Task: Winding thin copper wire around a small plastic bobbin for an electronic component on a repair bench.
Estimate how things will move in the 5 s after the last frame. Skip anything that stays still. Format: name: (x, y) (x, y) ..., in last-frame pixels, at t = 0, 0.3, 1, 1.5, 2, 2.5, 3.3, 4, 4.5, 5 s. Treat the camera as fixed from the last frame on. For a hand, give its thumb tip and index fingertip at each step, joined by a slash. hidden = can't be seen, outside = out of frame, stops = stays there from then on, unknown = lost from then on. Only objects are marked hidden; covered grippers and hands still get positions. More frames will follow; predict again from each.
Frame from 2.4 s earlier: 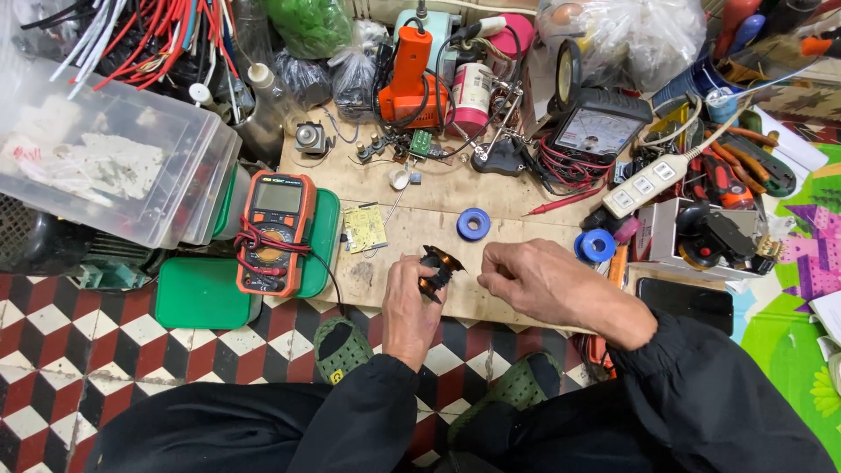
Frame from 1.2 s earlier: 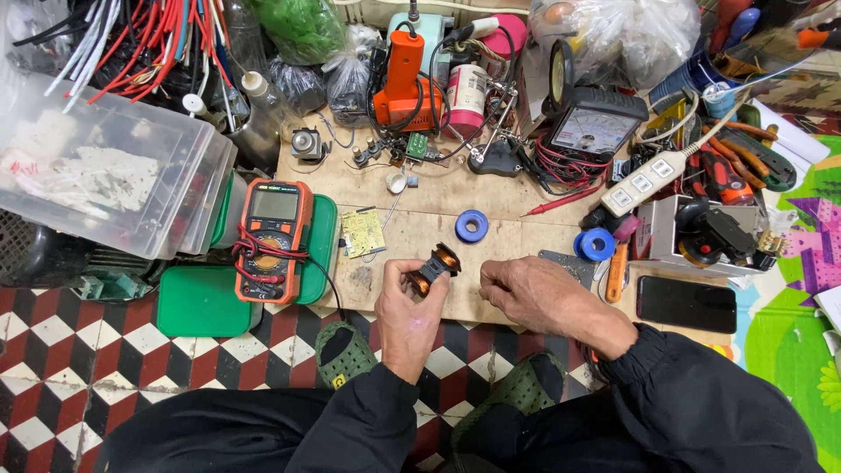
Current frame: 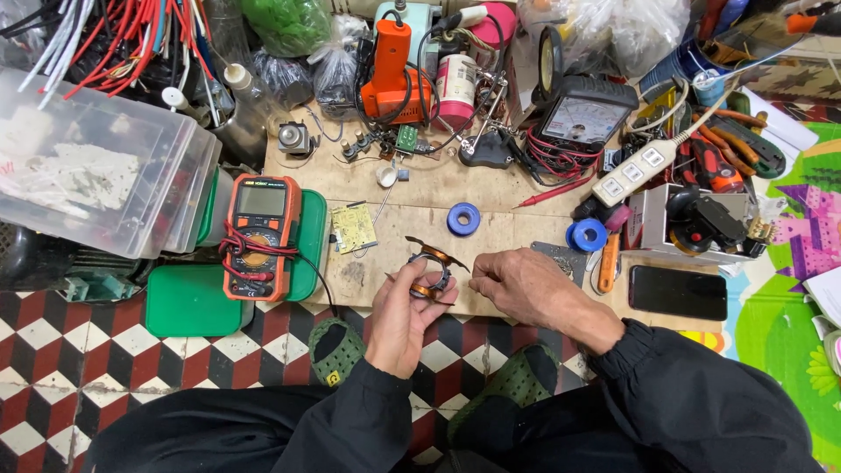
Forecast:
black bobbin with copper windings: (432, 272) (440, 277) (468, 304) (462, 297) (454, 285) (448, 281) (448, 272) (413, 257) (392, 248) (375, 248)
left hand: (422, 258)/(420, 273) (430, 261)/(434, 276) (477, 305)/(467, 294) (475, 316)/(461, 295) (466, 298)/(449, 289) (468, 291)/(441, 284) (471, 276)/(451, 273) (415, 246)/(407, 253) (401, 253)/(388, 245) (386, 249)/(370, 246)
right hand: (478, 281)/(495, 296) (477, 277)/(485, 294) (485, 270)/(475, 275) (489, 266)/(481, 273) (488, 275)/(499, 292) (485, 276)/(502, 296) (483, 276)/(496, 294) (465, 276)/(461, 282) (452, 282)/(453, 275) (446, 293)/(449, 289)

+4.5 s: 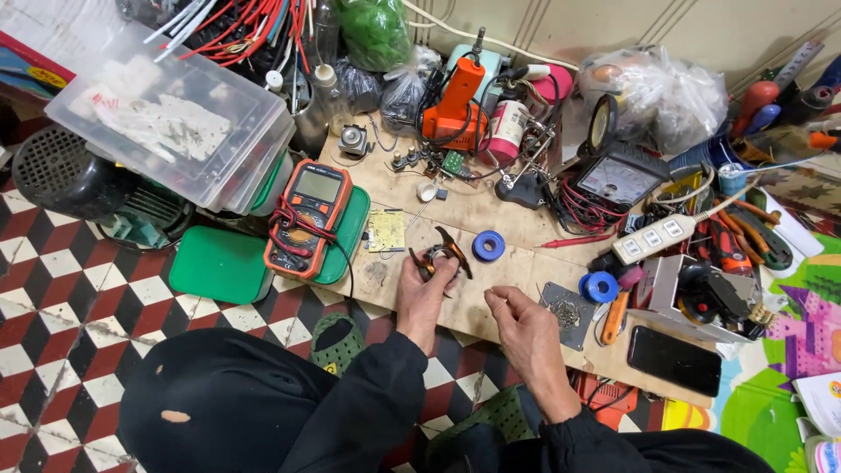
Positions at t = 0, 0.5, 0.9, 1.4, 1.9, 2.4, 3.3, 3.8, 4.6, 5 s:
black bobbin with copper windings: (442, 259) (427, 255) (425, 258) (428, 258) (460, 283) (480, 331) (456, 311) (453, 304) (468, 314) (466, 308)
left hand: (449, 264)/(437, 256) (439, 257)/(422, 253) (429, 249)/(426, 249) (427, 244)/(423, 247) (460, 261)/(459, 271) (493, 324)/(487, 318) (462, 293)/(458, 296) (451, 287)/(446, 293) (470, 293)/(471, 300) (469, 294)/(466, 295)
right hand: (492, 300)/(491, 295) (487, 308)/(489, 305) (491, 307)/(492, 297) (495, 300)/(486, 306) (492, 295)/(486, 298) (502, 275)/(497, 278) (493, 324)/(488, 334) (487, 326)/(483, 337) (486, 323)/(475, 325) (476, 330)/(472, 341)

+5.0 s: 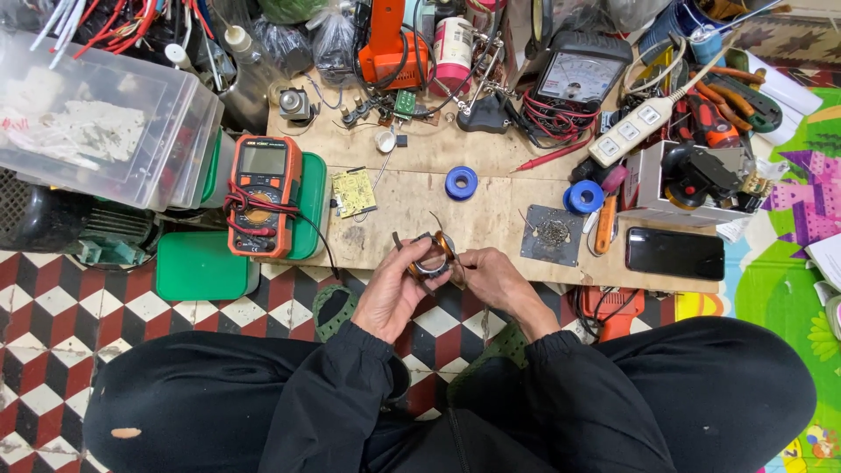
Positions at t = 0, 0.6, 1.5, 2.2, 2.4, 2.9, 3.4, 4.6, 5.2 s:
black bobbin with copper windings: (428, 256) (439, 270) (449, 286) (450, 271) (446, 268) (438, 265) (437, 262) (427, 256) (424, 259)
left hand: (427, 241)/(427, 243) (437, 254)/(440, 260) (454, 280)/(449, 277) (453, 290)/(450, 275) (449, 283)/(447, 271) (449, 273)/(442, 266) (453, 271)/(438, 263) (426, 250)/(421, 253) (413, 246)/(413, 251)
right hand: (453, 274)/(451, 286) (451, 260)/(446, 271) (476, 235)/(468, 234) (486, 217)/(481, 222) (487, 235)/(476, 242) (478, 268)/(474, 279) (475, 271)/(472, 280) (462, 272)/(458, 278) (458, 272)/(455, 279)

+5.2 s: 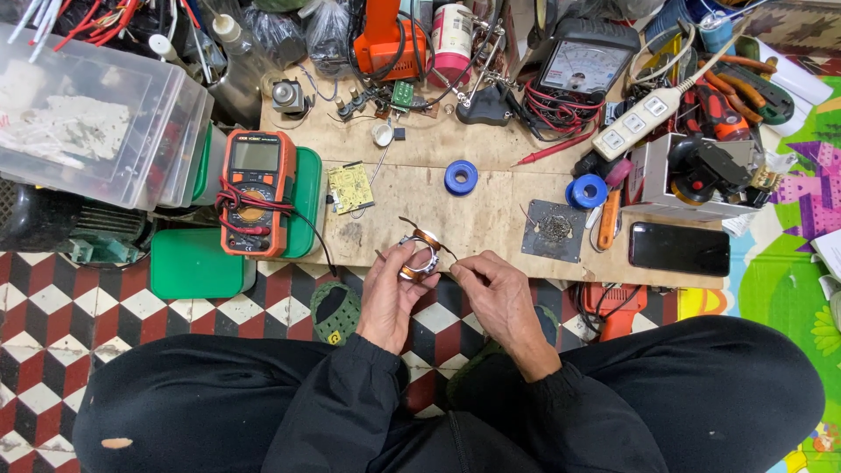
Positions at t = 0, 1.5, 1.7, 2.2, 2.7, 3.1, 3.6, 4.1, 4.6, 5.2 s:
black bobbin with copper windings: (419, 256) (435, 257) (433, 246) (414, 251) (413, 251) (413, 245) (404, 242) (407, 240) (416, 245) (420, 253)
left hand: (409, 244)/(409, 249) (442, 273)/(438, 246) (429, 269)/(436, 246) (417, 287)/(413, 251) (412, 253)/(383, 251) (407, 247)/(385, 247) (411, 252)/(385, 237) (410, 247)/(394, 241) (408, 245)/(405, 240) (413, 241)/(415, 248)
right hand: (454, 270)/(451, 277) (456, 217)/(447, 215) (457, 222)/(454, 228) (463, 244)/(460, 247) (458, 247)/(456, 248) (468, 237)/(462, 240) (474, 241)/(469, 246) (475, 260)/(473, 264) (469, 265)/(468, 269) (465, 271)/(462, 272)

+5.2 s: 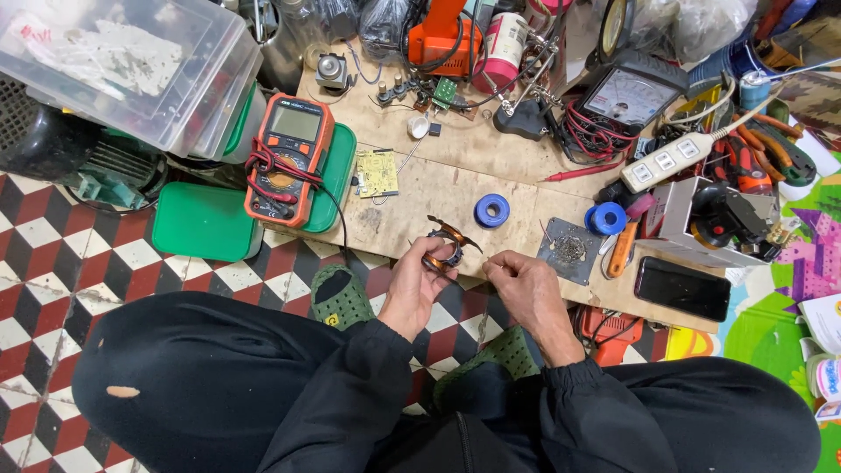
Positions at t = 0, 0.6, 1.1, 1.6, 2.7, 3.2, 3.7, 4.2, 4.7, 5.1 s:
black bobbin with copper windings: (444, 250) (455, 255) (460, 277) (470, 284) (456, 260) (450, 256) (455, 257) (469, 264) (467, 259) (462, 254)
left hand: (441, 237)/(439, 245) (445, 237)/(453, 242) (466, 261)/(462, 264) (472, 275)/(474, 273) (455, 254)/(454, 249) (449, 246)/(444, 245) (457, 246)/(455, 242) (474, 277)/(474, 252) (463, 281)/(468, 261) (462, 272)/(461, 259)
right hand: (487, 275)/(483, 276) (489, 271)/(481, 270) (489, 240)/(482, 234) (491, 229)/(488, 230) (485, 272)/(489, 284) (484, 278)/(485, 290) (486, 274)/(478, 278) (498, 231)/(490, 232) (496, 243)/(491, 245) (491, 265)/(490, 275)

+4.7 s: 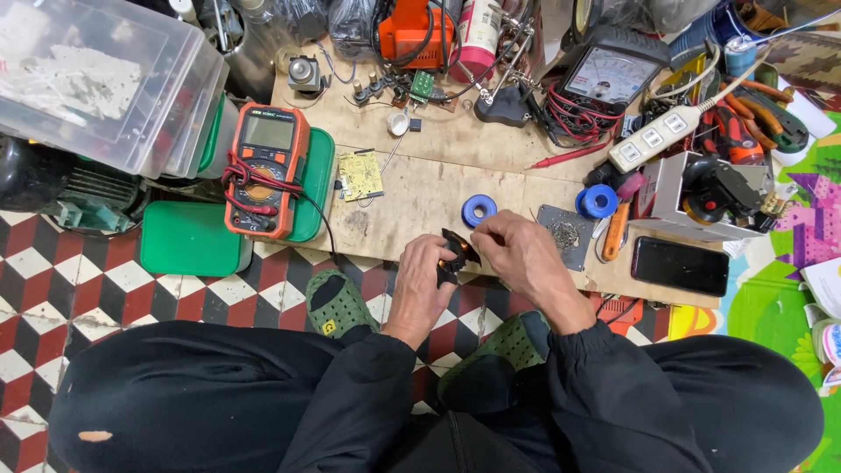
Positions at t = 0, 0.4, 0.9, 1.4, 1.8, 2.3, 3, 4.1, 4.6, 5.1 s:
black bobbin with copper windings: (452, 256) (447, 251) (442, 247) (449, 248) (450, 251) (446, 249) (444, 250) (449, 278) (452, 274) (460, 261)
small blue wire spool: (478, 210) (478, 210) (478, 210) (478, 210) (478, 210) (478, 210) (478, 210) (478, 210) (470, 217) (462, 212)
left hand: (450, 279)/(453, 258) (448, 269)/(445, 257) (446, 263)/(436, 251) (452, 248)/(433, 239) (434, 238)/(437, 238) (427, 237)/(430, 238) (421, 236)/(434, 246) (458, 243)/(450, 259) (467, 251)/(463, 259) (482, 235)/(477, 250)
right hand: (478, 238)/(474, 240) (476, 261)/(475, 271) (478, 266)/(483, 276) (479, 265)/(483, 275) (480, 259)/(480, 269) (482, 256)/(478, 265) (478, 259)/(472, 263) (475, 242)/(469, 238) (481, 233)/(473, 234) (501, 207)/(497, 211)

